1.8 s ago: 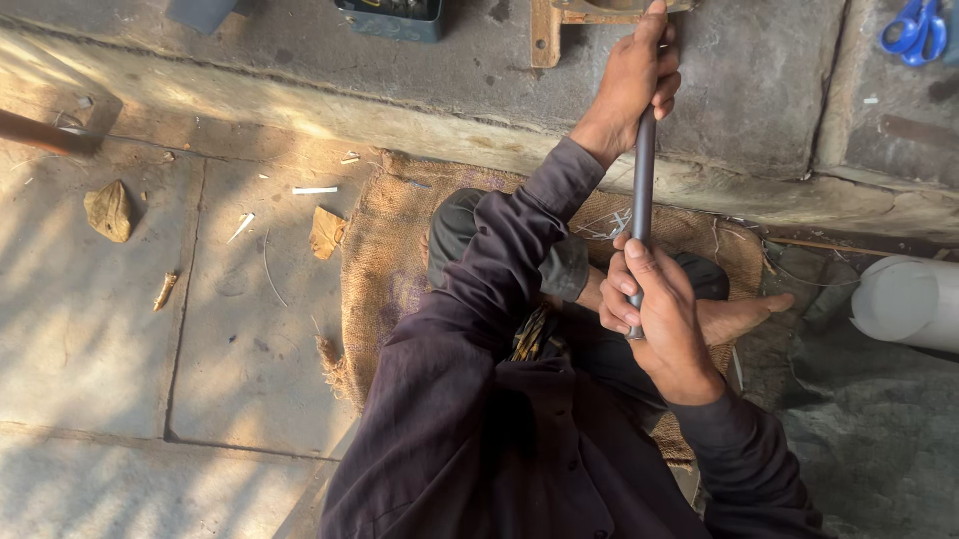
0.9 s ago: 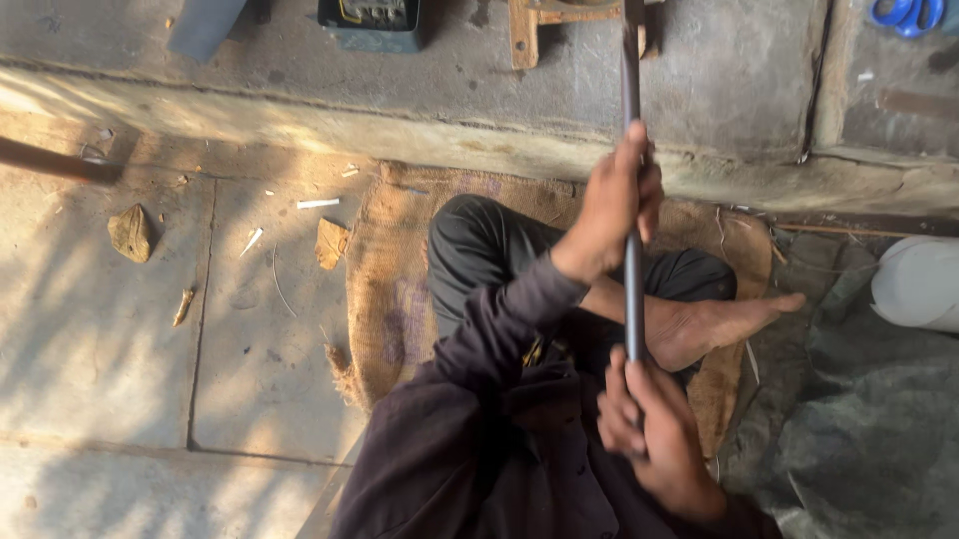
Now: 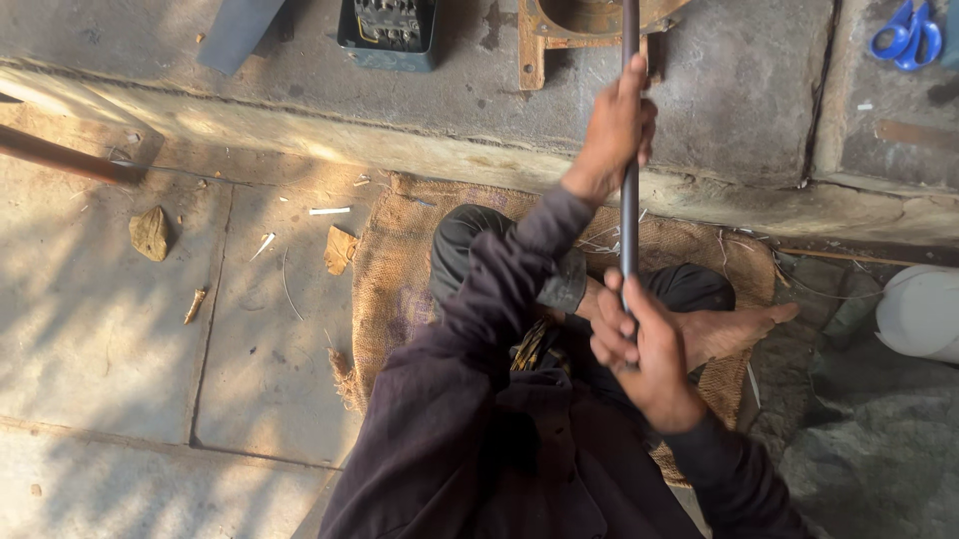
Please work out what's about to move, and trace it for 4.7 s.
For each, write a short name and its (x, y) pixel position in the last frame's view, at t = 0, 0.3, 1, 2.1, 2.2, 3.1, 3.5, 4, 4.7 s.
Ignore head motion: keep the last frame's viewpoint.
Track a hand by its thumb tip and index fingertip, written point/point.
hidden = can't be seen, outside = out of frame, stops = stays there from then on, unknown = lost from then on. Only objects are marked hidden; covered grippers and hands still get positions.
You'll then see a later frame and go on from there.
long metal file with dark rod handle: (631, 48) (635, 194) (631, 145) (628, 101) (627, 104) (632, 67) (625, 4) (633, 84) (640, 227)
left hand: (638, 56)/(652, 93) (640, 220)/(647, 253) (636, 167)/(641, 213) (633, 104)/(638, 145) (635, 104)/(641, 143) (637, 75)/(645, 113) outside/(644, 34) (638, 104)/(647, 140) (646, 260)/(656, 289)
right hand: (636, 285)/(615, 291) (643, 413)/(617, 420) (632, 409)/(604, 428) (616, 356)/(597, 373) (618, 358)/(596, 371) (627, 310)/(604, 320) (614, 226)/(592, 236) (641, 326)/(619, 333) (652, 463)/(628, 474)

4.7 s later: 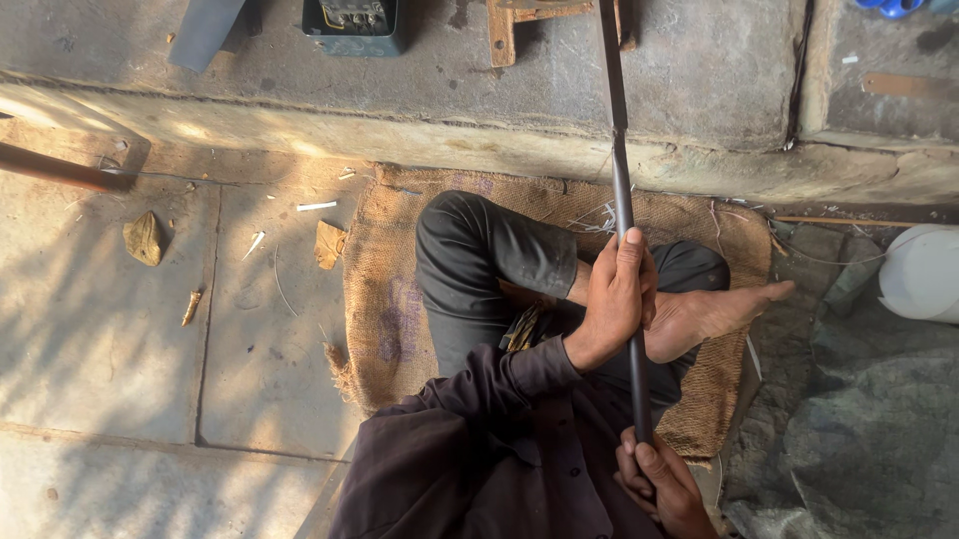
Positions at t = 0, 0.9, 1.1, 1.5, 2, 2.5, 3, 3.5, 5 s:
long metal file with dark rod handle: (623, 202) (637, 185) (633, 150) outside (615, 26) (621, 125) (615, 38) (633, 116) (632, 120)
left hand: (626, 233)/(640, 263) (639, 214)/(658, 242) (636, 180)/(655, 210) (616, 16)/(628, 62) (622, 49)/(635, 96) (626, 152)/(640, 187) (627, 61)/(647, 92) (641, 141)/(655, 178) (677, 286)/(660, 264)
right hand: (647, 441)/(625, 452) (662, 425)/(637, 430) (659, 387)/(638, 391) (647, 246)/(623, 251) (656, 281)/(633, 290) (648, 384)/(620, 393) (640, 321)/(615, 332) (671, 376)/(645, 387) (673, 365)/(648, 381)

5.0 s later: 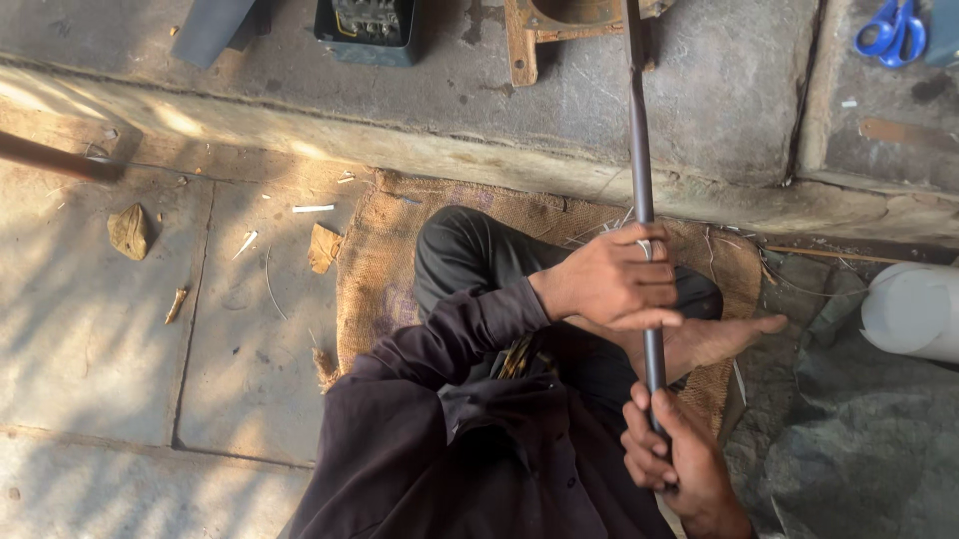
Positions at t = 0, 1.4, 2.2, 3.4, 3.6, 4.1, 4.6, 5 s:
long metal file with dark rod handle: (640, 150) (645, 148) (647, 135) (633, 76) (643, 163) (633, 77) (629, 18) (645, 185)
left hand: (678, 318)/(661, 293) (686, 288)/(646, 273) (687, 276)/(658, 259) (671, 209)/(639, 201) (685, 300)/(661, 282) (670, 212)/(647, 200) (660, 133)/(626, 131) (690, 319)/(665, 304)
right hand: (667, 393)/(641, 407) (669, 393)/(646, 406) (675, 376)/(646, 390) (658, 314)/(640, 330) (675, 393)/(652, 411) (657, 315)/(637, 335) (644, 245)/(624, 262) (675, 421)/(652, 438)

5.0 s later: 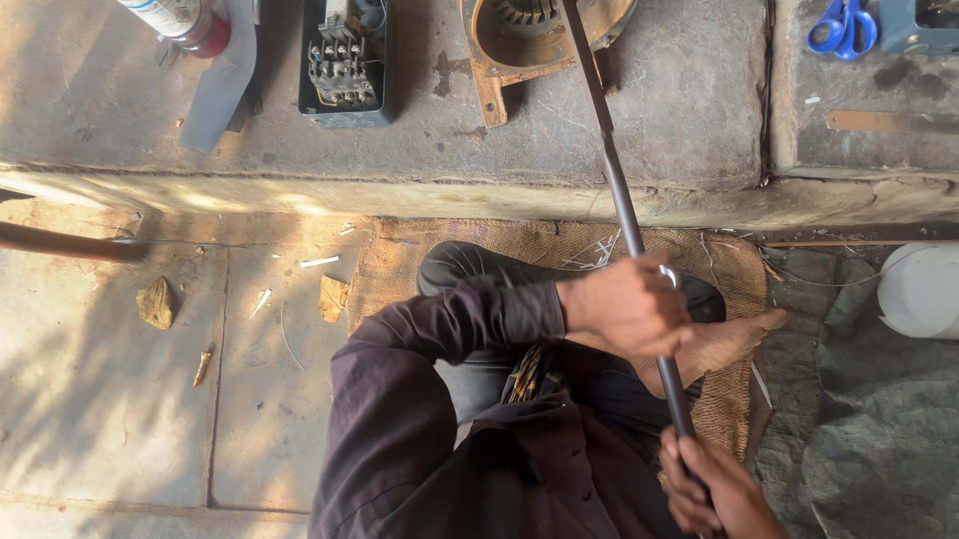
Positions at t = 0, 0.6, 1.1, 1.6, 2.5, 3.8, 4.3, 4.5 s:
long metal file with dark rod handle: (623, 204) (575, 52) (580, 74) (618, 249) (622, 214) (593, 115) (592, 112) (600, 137)
left hand: (683, 330)/(658, 317) (622, 156)/(590, 156) (631, 183)/(602, 184) (683, 397)/(655, 373) (679, 354)/(658, 333) (638, 241)/(618, 229) (641, 229)/(624, 223) (650, 256)/(630, 247)
right hand: (689, 433)/(669, 454) (621, 261)/(607, 284) (636, 289)/(618, 306) (675, 487)/(656, 488) (674, 463)/(657, 469) (638, 355)/(608, 361) (638, 343)/(616, 356) (645, 370)/(620, 375)

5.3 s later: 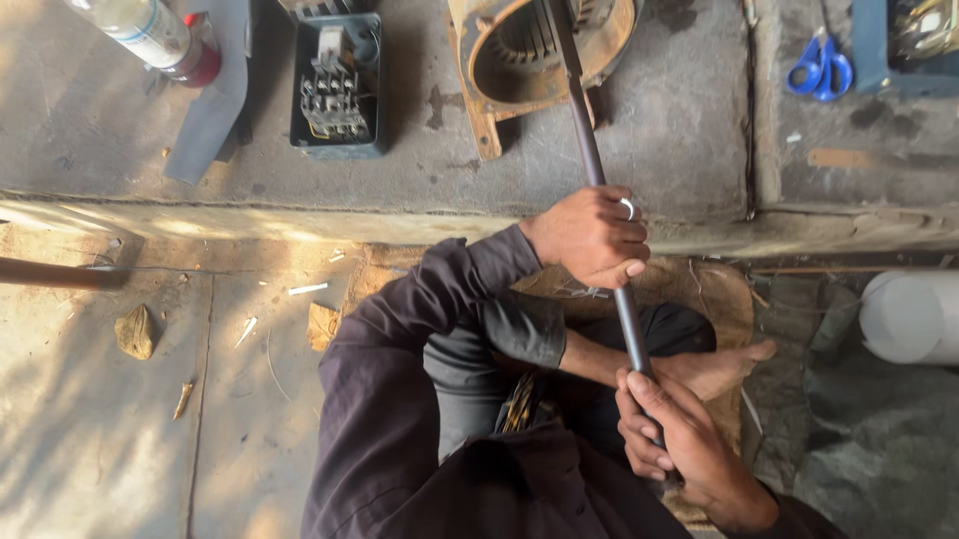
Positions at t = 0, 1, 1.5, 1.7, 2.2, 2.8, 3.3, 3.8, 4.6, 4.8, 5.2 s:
long metal file with dark rod handle: (589, 145) (602, 192) (598, 157) (604, 159) (606, 174) (606, 170) (605, 168) (601, 160) (599, 167) (598, 163) (600, 152)
left hand: (637, 264)/(617, 252) (656, 322)/(641, 306) (651, 268)/(634, 259) (660, 267)/(632, 259) (668, 295)/(652, 283) (664, 283)/(645, 270) (668, 283)/(640, 272) (646, 248)/(632, 240) (635, 185)/(606, 189) (634, 182)/(604, 187) (638, 210)/(604, 212)
right hand: (641, 375)/(622, 397) (660, 433)/(631, 445) (657, 374)/(633, 386) (664, 379)/(647, 397) (665, 402)/(647, 417) (673, 395)/(648, 404) (670, 389)/(646, 404) (662, 363)/(639, 377) (674, 375)/(646, 396) (671, 378)/(642, 396) (671, 419)/(647, 440)

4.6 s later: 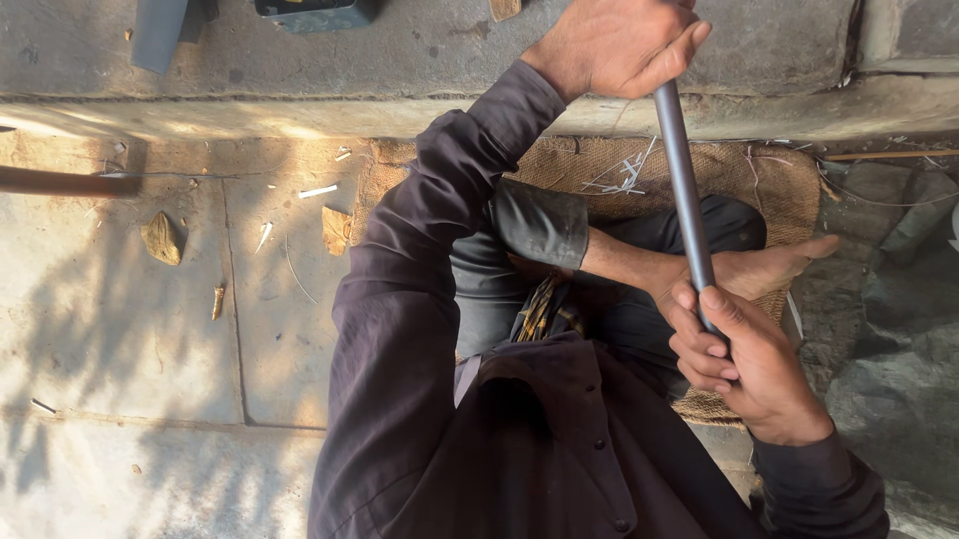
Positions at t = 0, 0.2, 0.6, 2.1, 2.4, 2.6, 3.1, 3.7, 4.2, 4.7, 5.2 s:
long metal file with dark rod handle: (647, 12) (646, 7) outside outside outside outside (671, 121) (681, 121) (673, 152) (675, 132) (650, 38)
left hand: (694, 37)/(655, 48) (694, 33)/(652, 45) (695, 73)/(649, 79) unknown
right hand: (716, 281)/(680, 303) (712, 283)/(675, 303) (706, 328)/(675, 348) (665, 210)/(632, 227) (685, 246)/(655, 262) (715, 330)/(685, 352) (723, 440)/(700, 451) (743, 436)/(718, 446) (742, 468)/(725, 469) (732, 444)/(715, 454) (715, 371)/(688, 391)

